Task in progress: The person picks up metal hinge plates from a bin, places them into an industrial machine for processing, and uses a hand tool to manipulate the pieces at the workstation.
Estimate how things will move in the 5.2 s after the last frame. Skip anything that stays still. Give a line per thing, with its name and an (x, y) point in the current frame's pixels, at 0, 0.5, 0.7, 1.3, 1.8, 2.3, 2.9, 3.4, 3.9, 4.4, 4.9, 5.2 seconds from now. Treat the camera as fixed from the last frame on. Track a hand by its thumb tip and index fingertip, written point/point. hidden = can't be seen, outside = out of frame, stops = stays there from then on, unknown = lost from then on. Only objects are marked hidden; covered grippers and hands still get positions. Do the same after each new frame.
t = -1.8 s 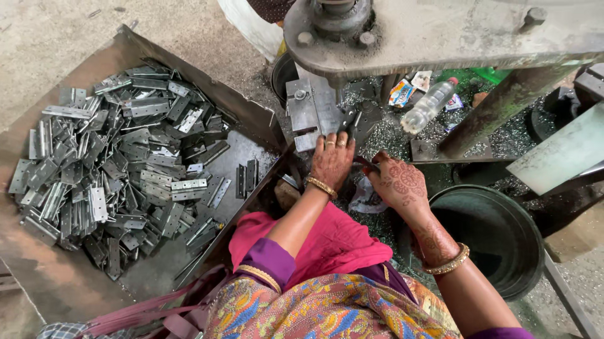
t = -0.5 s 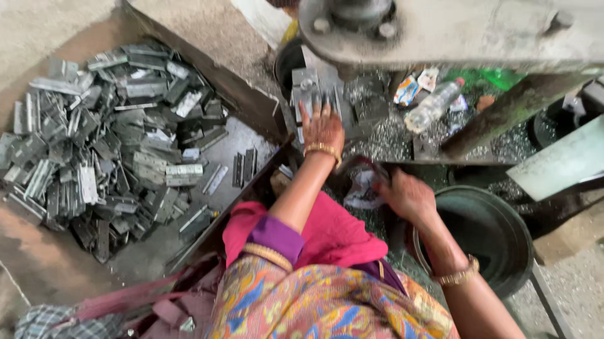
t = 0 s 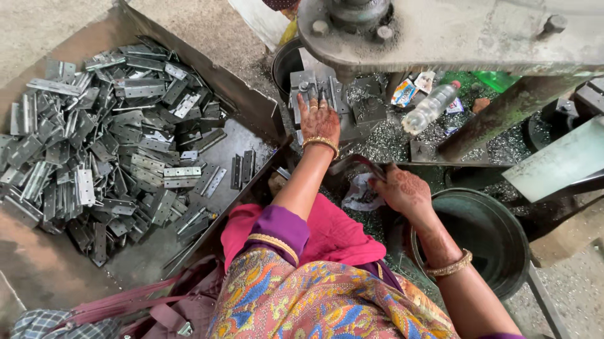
curved dark red lever handle: (372, 167) (375, 168) (375, 174) (374, 175) (355, 152) (359, 153) (382, 170) (379, 165) (375, 171) (375, 181) (374, 174) (374, 180)
steel hinge plate: (326, 94) (325, 85) (319, 78) (316, 87) (315, 76) stops
steel hinge plate: (237, 171) (237, 171) (237, 171) (237, 171) (240, 175) (330, 120) (325, 119) (344, 114) (323, 103) (316, 106) (317, 99) (318, 97)
left hand: (332, 113)/(327, 108) (334, 109)/(327, 97) (333, 102)/(327, 91) (325, 111)/(323, 98) (236, 175)/(233, 170) (327, 123)/(325, 104) (354, 142)/(345, 132) (345, 129)/(338, 114) (341, 121)/(332, 113) (328, 124)/(323, 116) (328, 117)/(323, 111) (328, 112)/(319, 108)
right hand: (377, 184)/(393, 180) (379, 184)/(394, 175) (378, 191)/(389, 185) (379, 188)/(395, 175) (362, 143)/(375, 138) (369, 145)/(380, 142) (389, 154)/(400, 152) (385, 156)/(396, 148) (376, 192)/(390, 186) (372, 192)/(383, 187) (376, 191)/(389, 188) (374, 192)/(388, 189)

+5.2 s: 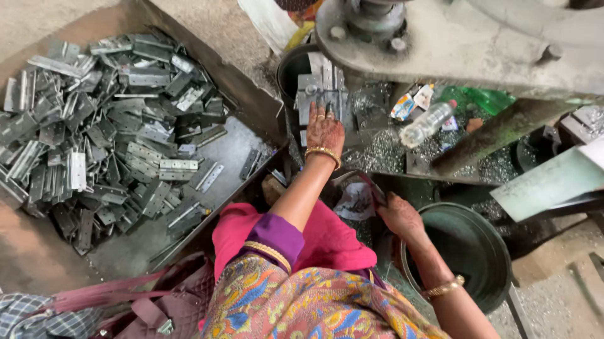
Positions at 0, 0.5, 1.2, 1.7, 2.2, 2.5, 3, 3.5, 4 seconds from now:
curved dark red lever handle: (375, 191) (374, 181) (377, 183) (376, 181) (377, 192) (377, 178) (379, 182) (380, 197) (379, 195)
steel hinge plate: (331, 105) (331, 96) (357, 144) (339, 120) (333, 115) (334, 117) (335, 102) (340, 96) (332, 91)
left hand: (339, 121)/(329, 116) (339, 117)/(334, 112) (352, 164)/(354, 151) (351, 139)/(347, 139) (344, 136)/(339, 124) (344, 138)/(338, 129) (345, 120)/(340, 112) (342, 118)/(338, 111) (340, 114)/(336, 105)
right hand: (374, 202)/(387, 202) (377, 199)/(390, 198) (387, 180)/(398, 172) (388, 175)/(394, 171) (374, 204)/(391, 196) (377, 192)/(394, 190) (379, 192)/(392, 188) (381, 208)/(394, 198) (379, 208)/(393, 200)

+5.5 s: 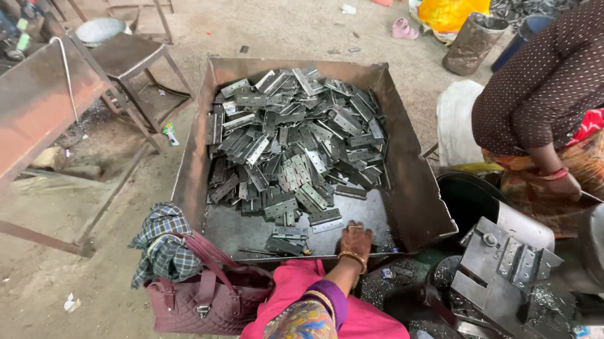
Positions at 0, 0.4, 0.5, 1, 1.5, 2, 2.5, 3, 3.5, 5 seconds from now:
curved dark red lever handle: hidden (503, 334) outside outside outside outside outside outside outside outside
steel hinge plate: (357, 235) (357, 229) (383, 228) (501, 278) (501, 256) (507, 244) (504, 242) (512, 244) (497, 279) (506, 249)
left hand: (364, 237)/(365, 232) (355, 226)/(352, 224) (386, 230)/(380, 221) (487, 301)/(491, 285) (498, 275)/(488, 258) (491, 267)/(486, 255) (494, 262)/(487, 249) (499, 270)/(494, 256) (526, 304)/(528, 295) (495, 269)/(487, 254)

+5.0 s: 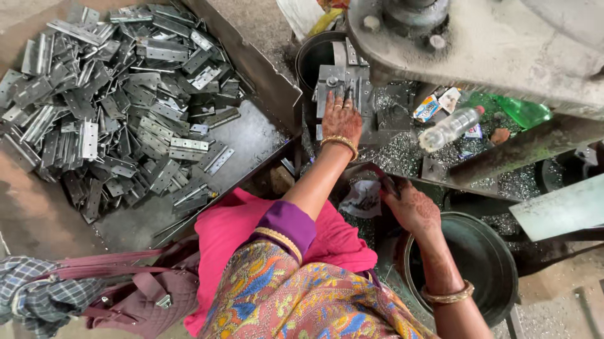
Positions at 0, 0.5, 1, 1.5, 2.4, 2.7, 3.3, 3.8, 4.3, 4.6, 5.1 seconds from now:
curved dark red lever handle: (385, 181) (386, 179) (383, 181) (385, 178) (371, 166) (375, 169) (380, 177) (379, 172) (380, 172) (380, 183) (377, 173)
steel hinge plate: (351, 92) (352, 84) (346, 78) stops
steel hinge plate: (222, 118) (222, 118) (222, 118) (226, 128) (310, 128) (358, 132) (351, 116) (351, 113) (352, 108) (349, 101) (349, 104)
left hand: (357, 114)/(350, 105) (361, 110)/(355, 102) (267, 148)/(261, 143) (237, 136)/(235, 133) (308, 128)/(307, 113) (348, 124)/(348, 107) (358, 134)/(352, 125) (359, 130)/(351, 120) (358, 125)/(353, 118) (352, 124)/(348, 117) (354, 125)/(346, 120)
right hand: (385, 198)/(402, 191) (390, 198)/(403, 190) (401, 180)/(415, 172) (403, 177)/(418, 171) (384, 167)/(400, 162) (383, 170)/(398, 165) (385, 190)/(402, 184) (385, 191)/(400, 188) (384, 191)/(402, 190) (382, 200)/(398, 197) (384, 194)/(396, 190)

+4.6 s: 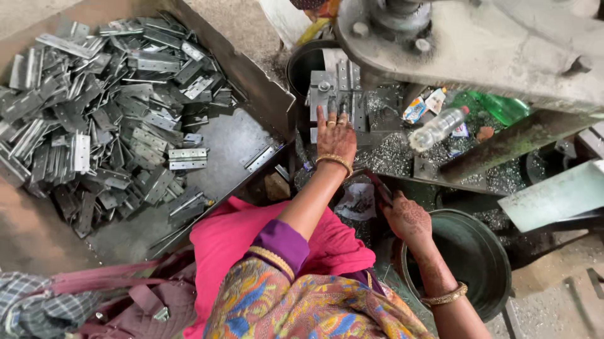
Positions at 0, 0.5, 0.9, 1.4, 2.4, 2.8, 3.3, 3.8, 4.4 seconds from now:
curved dark red lever handle: (379, 186) (377, 177) (379, 187) (377, 183) (378, 183) (377, 186) (376, 179) (387, 177) (380, 191)
steel hinge plate: (347, 107) (347, 110) (347, 109) (345, 102) (343, 93) (342, 96) (343, 103) (361, 119) (343, 115)
left hand: (351, 130)/(347, 123) (352, 131)/(345, 126) (351, 129)/(345, 127) (349, 127)/(344, 119) (346, 115)/(342, 107) (346, 119)/(341, 112) (350, 132)/(345, 122) (373, 127)/(370, 124) (351, 137)/(345, 122)
right hand: (383, 203)/(398, 199) (384, 197)/(396, 193) (384, 208)/(396, 202) (387, 201)/(395, 197) (387, 206)/(398, 198) (387, 206)/(396, 200) (387, 188)/(399, 179) (393, 177)/(402, 174) (379, 202)/(393, 194)

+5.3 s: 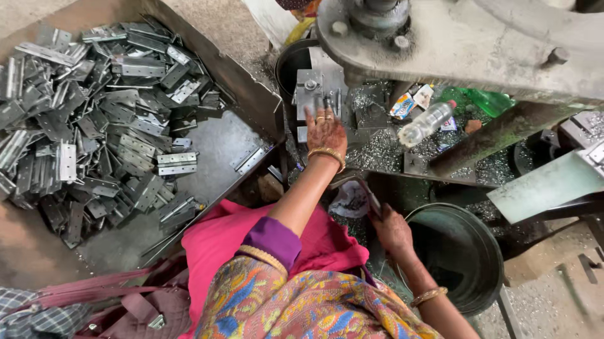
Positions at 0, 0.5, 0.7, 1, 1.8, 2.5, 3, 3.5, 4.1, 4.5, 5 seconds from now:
curved dark red lever handle: (370, 198) (371, 203) (371, 182) (374, 203) (376, 179) (372, 177) (369, 182) (375, 201) (375, 186) (374, 182) (370, 182)
steel hinge plate: (249, 160) (249, 160) (249, 160) (249, 160) (250, 157) (281, 153) (343, 144) (338, 123) (337, 115) (337, 108) (336, 113)
left hand: (339, 130)/(335, 121) (337, 125)/(332, 114) (339, 126)/(333, 117) (340, 122)/(336, 109) (260, 172)/(252, 150) (273, 155)/(272, 141) (343, 164)/(338, 156) (344, 145)/(339, 132) (342, 133)/(338, 125) stops
right hand: (370, 208)/(383, 210) (372, 217)/(384, 212) (371, 202)/(388, 197) (371, 219)/(388, 215) (394, 185)/(407, 176) (383, 181)/(399, 177) (373, 186)/(384, 174) (373, 220)/(386, 213) (376, 207)/(392, 201) (374, 203)/(385, 190) (370, 197)/(387, 193)

